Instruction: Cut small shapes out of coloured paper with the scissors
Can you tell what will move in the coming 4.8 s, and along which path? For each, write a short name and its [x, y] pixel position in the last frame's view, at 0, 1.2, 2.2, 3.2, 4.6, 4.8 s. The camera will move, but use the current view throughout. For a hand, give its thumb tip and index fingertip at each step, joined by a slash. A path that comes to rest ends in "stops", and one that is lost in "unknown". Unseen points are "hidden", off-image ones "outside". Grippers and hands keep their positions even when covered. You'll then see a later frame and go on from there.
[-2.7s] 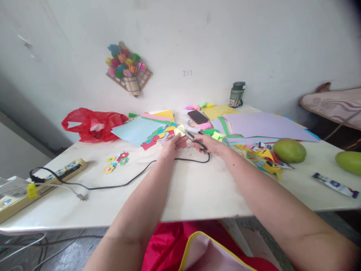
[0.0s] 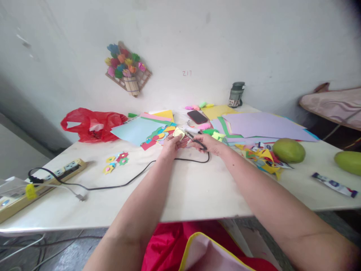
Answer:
right hand: [185, 146]/[191, 146] [186, 146]/[194, 147] [186, 146]/[193, 147] [189, 146]/[193, 148] [193, 144]/[194, 148] [193, 145]/[194, 148]

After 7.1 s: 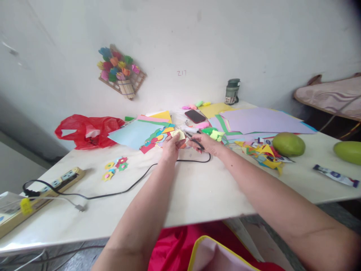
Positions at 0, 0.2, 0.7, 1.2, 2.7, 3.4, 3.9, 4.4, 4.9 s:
small pale yellow paper piece: [178, 135] [178, 135] [177, 134] [178, 135] [181, 136] [183, 139] stops
left hand: [180, 132]/[179, 133] [180, 132]/[178, 133] [180, 130]/[177, 135] [183, 132]/[179, 136] [183, 132]/[178, 139] [188, 137]/[182, 142] [187, 138]/[181, 143] [189, 141]/[182, 145] [188, 141]/[183, 144]

